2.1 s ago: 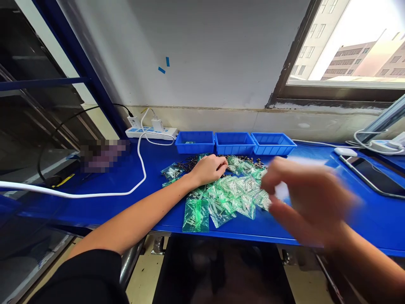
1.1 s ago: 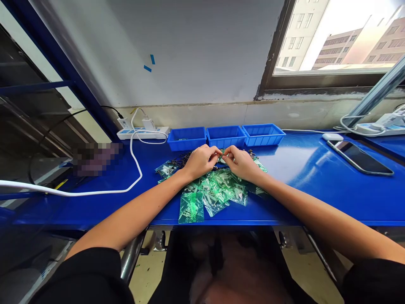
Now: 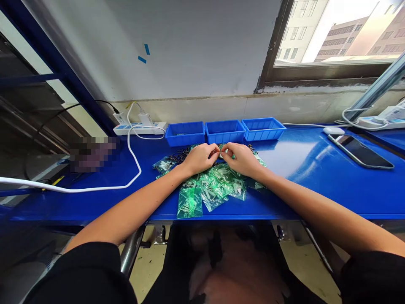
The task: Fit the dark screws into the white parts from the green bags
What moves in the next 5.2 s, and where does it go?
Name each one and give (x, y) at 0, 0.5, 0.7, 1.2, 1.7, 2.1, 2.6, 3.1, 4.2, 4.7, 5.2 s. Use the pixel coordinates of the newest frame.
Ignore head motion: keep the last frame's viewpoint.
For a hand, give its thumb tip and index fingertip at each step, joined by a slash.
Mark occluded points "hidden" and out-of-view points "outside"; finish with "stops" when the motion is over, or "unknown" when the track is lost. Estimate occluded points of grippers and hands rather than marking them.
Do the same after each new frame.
small white part with dark screw: (220, 151) (221, 153) (221, 153) (221, 153) (220, 153) (220, 154) (221, 155) (221, 155) (221, 154) (220, 155) (249, 131)
right hand: (222, 153)/(221, 155) (223, 156)/(222, 156) (223, 156)/(222, 155) (223, 157)/(220, 155) (223, 157)/(220, 157) (222, 158)/(219, 157) (223, 159)/(221, 158) (223, 159)/(222, 157) (223, 156)/(221, 156) (222, 156)/(222, 157) (249, 134)/(248, 134)

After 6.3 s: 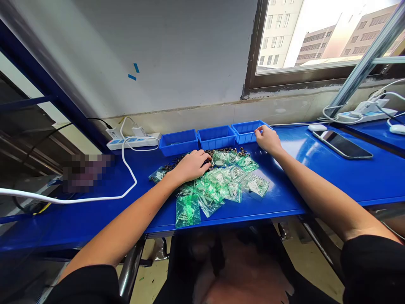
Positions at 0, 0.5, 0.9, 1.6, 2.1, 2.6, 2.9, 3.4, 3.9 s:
left hand: (209, 164)/(210, 162) (204, 162)/(208, 165) (203, 156)/(206, 159) (218, 158)/(212, 160) (215, 161)/(216, 158) stops
right hand: (255, 132)/(254, 133) (230, 147)/(228, 142) (222, 161)/(218, 154) (217, 162)/(215, 164) (218, 162)/(216, 162) stops

